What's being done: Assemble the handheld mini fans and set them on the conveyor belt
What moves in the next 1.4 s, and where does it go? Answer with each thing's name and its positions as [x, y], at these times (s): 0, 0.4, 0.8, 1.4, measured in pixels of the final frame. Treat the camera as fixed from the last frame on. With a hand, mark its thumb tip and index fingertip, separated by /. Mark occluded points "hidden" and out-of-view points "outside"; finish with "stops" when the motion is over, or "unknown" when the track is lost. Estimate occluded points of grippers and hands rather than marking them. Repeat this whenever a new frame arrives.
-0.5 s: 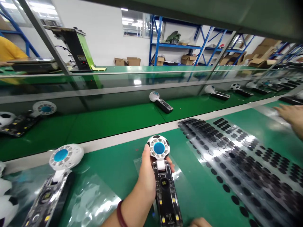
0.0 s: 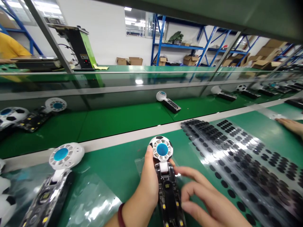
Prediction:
right hand: [182, 204]/[183, 214] [173, 181]/[172, 189] [175, 185]/[172, 191] [172, 182]/[171, 189]

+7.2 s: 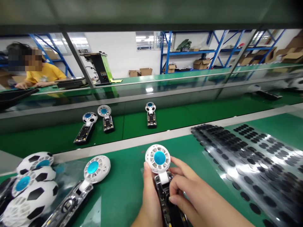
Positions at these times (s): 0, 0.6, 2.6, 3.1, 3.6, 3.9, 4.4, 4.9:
soccer-pattern mini fan with black handle: [151, 115] [151, 115] [182, 111] [169, 199] [168, 194] [169, 188] [168, 185] [167, 184]
white mini fan with black handle: [163, 183] [163, 181] [161, 113] stops
left hand: [150, 159]/[173, 162] [149, 159]/[171, 160] [153, 160]/[165, 157] [153, 161]/[177, 176] [152, 161]/[177, 175] [155, 163]/[165, 159] [155, 163]/[163, 157] [155, 163]/[164, 156]
right hand: [174, 194]/[173, 202] [175, 195]/[172, 204] [182, 124]/[184, 115] unknown

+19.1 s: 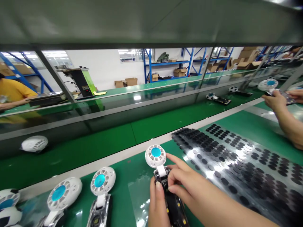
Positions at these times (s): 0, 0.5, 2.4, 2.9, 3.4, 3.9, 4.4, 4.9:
white mini fan with black handle: [164, 181] [163, 180] hidden [31, 145] stops
white mini fan with black handle: [35, 145] [35, 145] [89, 126] [115, 141] [175, 175] [167, 174] [165, 173] [163, 171]
left hand: [157, 179]/[157, 174] [158, 181]/[158, 172] [91, 124]/[90, 122] unknown

